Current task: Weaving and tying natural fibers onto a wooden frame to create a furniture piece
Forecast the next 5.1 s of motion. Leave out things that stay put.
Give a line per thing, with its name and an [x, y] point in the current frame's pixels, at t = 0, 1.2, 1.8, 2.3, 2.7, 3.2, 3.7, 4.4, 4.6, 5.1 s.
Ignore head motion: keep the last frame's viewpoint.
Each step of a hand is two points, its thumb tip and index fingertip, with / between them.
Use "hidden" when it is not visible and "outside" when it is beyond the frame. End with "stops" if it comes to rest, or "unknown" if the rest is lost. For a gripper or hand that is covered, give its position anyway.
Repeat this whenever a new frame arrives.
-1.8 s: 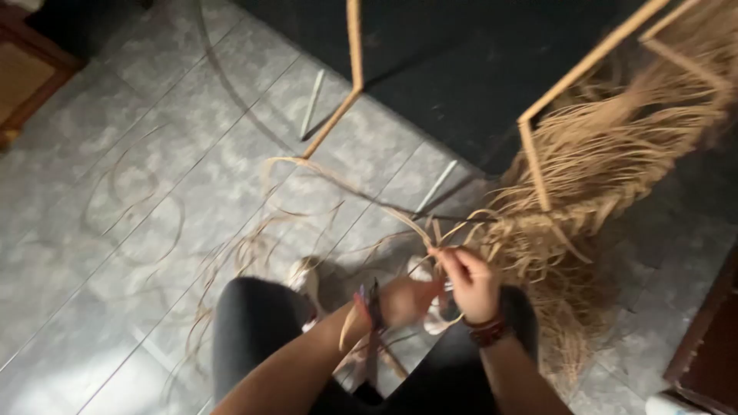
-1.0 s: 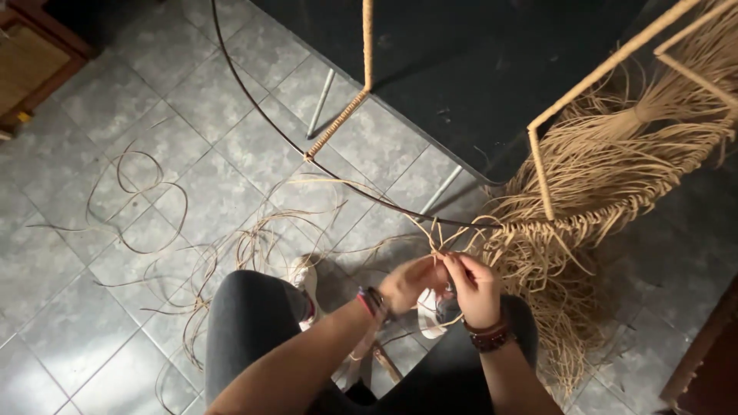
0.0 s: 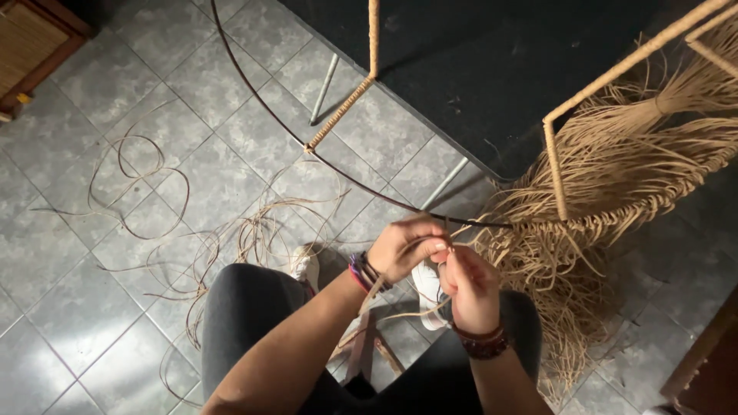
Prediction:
tan fiber strand: [445, 244] [436, 226] [456, 245] hidden hidden hidden hidden hidden hidden hidden
tan fiber strand: hidden hidden hidden hidden hidden [255, 248] [244, 226] [254, 262] [250, 244] [302, 250]
left hand: [450, 247]/[450, 248] [397, 150]/[411, 191] [467, 282]/[455, 277] [471, 291]/[468, 286] [272, 255]/[274, 240] [265, 254]/[264, 250] [250, 242]/[255, 243] [180, 236]/[190, 235] [285, 279]/[304, 303] [314, 269]/[329, 291]
right hand: [454, 252]/[438, 258] [443, 269]/[443, 287] [423, 219]/[433, 207] [467, 245]/[471, 231] [271, 251]/[254, 241] [254, 231]/[249, 228] [262, 213]/[265, 215] [307, 277]/[316, 289] [263, 289]/[270, 262] [339, 341]/[331, 299]

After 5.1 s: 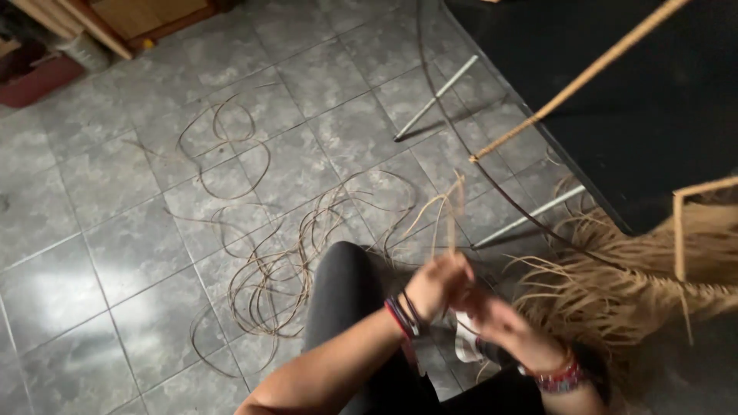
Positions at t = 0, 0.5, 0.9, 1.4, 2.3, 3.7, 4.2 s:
tan fiber strand: [452, 240] [484, 270] [511, 262] [517, 268] [512, 297] [550, 369] [536, 282]
left hand: [464, 259]/[471, 280] [484, 251]/[498, 265] [497, 359]/[499, 335] [529, 279]/[513, 273] [499, 335]/[484, 347] [550, 365]/[544, 321] [482, 269]/[489, 249]
right hand: [475, 326]/[458, 290] [484, 338]/[485, 360] [528, 271]/[504, 276] [501, 320]/[493, 346] [521, 278]/[511, 260] [559, 338]/[552, 341] [623, 344]/[619, 347]

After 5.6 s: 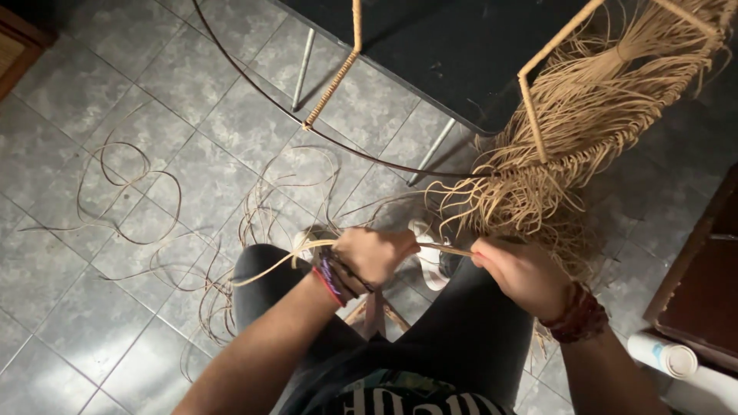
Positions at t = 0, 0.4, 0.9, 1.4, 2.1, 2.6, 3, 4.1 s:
tan fiber strand: [432, 246] [433, 229] [420, 231] [397, 169] [383, 188] [436, 198] [430, 195] [425, 196]
left hand: [417, 246]/[400, 249] [405, 229]/[385, 232] [402, 237]/[397, 198] [412, 199]/[420, 167] [446, 197]/[438, 201] [447, 181]/[437, 173] [415, 258]/[420, 263] [453, 240]/[449, 238]
right hand: [481, 260]/[472, 249] [475, 240]/[471, 244] [461, 229]/[451, 223] [437, 160]/[433, 152] [437, 223]/[445, 226] [443, 205]/[443, 207] [439, 199]/[439, 195] [434, 203]/[436, 200]

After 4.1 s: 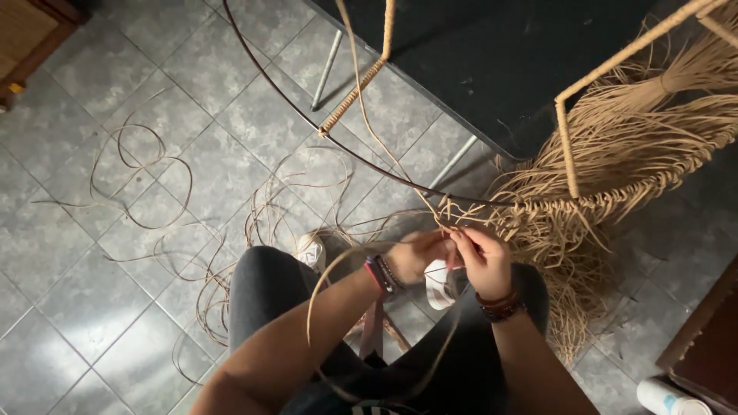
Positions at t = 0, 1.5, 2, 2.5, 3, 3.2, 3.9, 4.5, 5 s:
tan fiber strand: [438, 221] [436, 218] [402, 144] [370, 97] [435, 227] [423, 238] [442, 238] [470, 226] hidden
left hand: [462, 270]/[458, 267] [411, 202]/[425, 200] [401, 143]/[407, 182] [394, 114]/[400, 146] [408, 246]/[415, 270] [399, 248]/[411, 269] [442, 259]/[429, 267] [417, 191]/[426, 192] [272, 226]/[281, 222]
right hand: [447, 232]/[449, 229] [444, 231]/[438, 251] [451, 239]/[449, 235] [447, 254]/[438, 255] [432, 268]/[440, 275] [431, 210]/[435, 196] [441, 204]/[447, 199] [493, 215]/[500, 203] [282, 238]/[268, 231]

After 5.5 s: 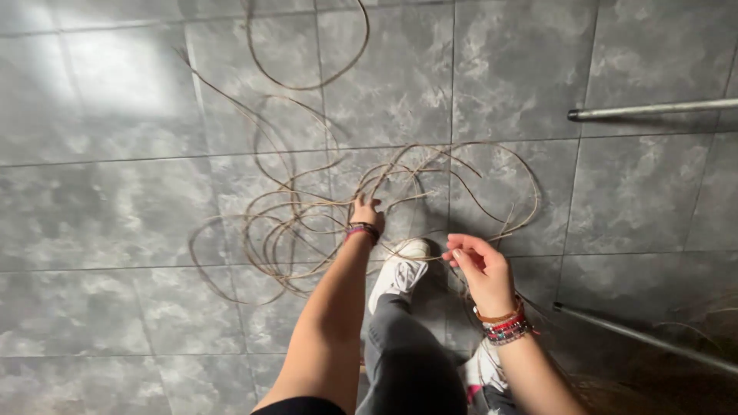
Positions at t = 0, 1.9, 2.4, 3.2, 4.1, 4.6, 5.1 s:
tan fiber strand: [371, 190] outside outside outside outside outside outside
left hand: [383, 213]/[380, 202] outside outside outside outside outside outside
right hand: [457, 253]/[452, 239] outside outside outside outside outside outside

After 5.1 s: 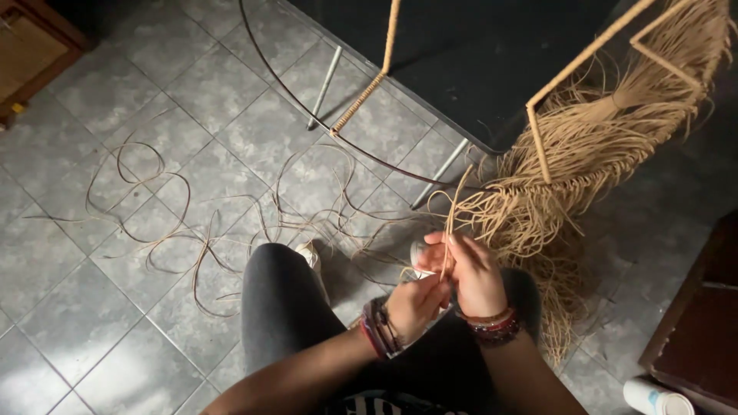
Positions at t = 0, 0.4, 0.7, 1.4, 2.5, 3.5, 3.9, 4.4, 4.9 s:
tan fiber strand: [446, 248] [429, 246] [419, 258] [372, 269] [388, 240] [441, 251] [443, 236] [396, 187] [396, 200]
left hand: [445, 284]/[440, 306] [431, 229]/[457, 236] [391, 209]/[414, 222] [461, 286]/[450, 223] [424, 291]/[430, 212] [398, 244]/[387, 249] [406, 231]/[397, 204] [417, 206]/[431, 181] [442, 240]/[446, 237]
right hand: [452, 239]/[429, 244] [433, 270]/[421, 288] [446, 289]/[440, 281] [461, 277]/[456, 269] [457, 277]/[458, 271] [494, 274]/[481, 254] [474, 241]/[467, 244] [446, 176]/[446, 172] [455, 235]/[449, 220]

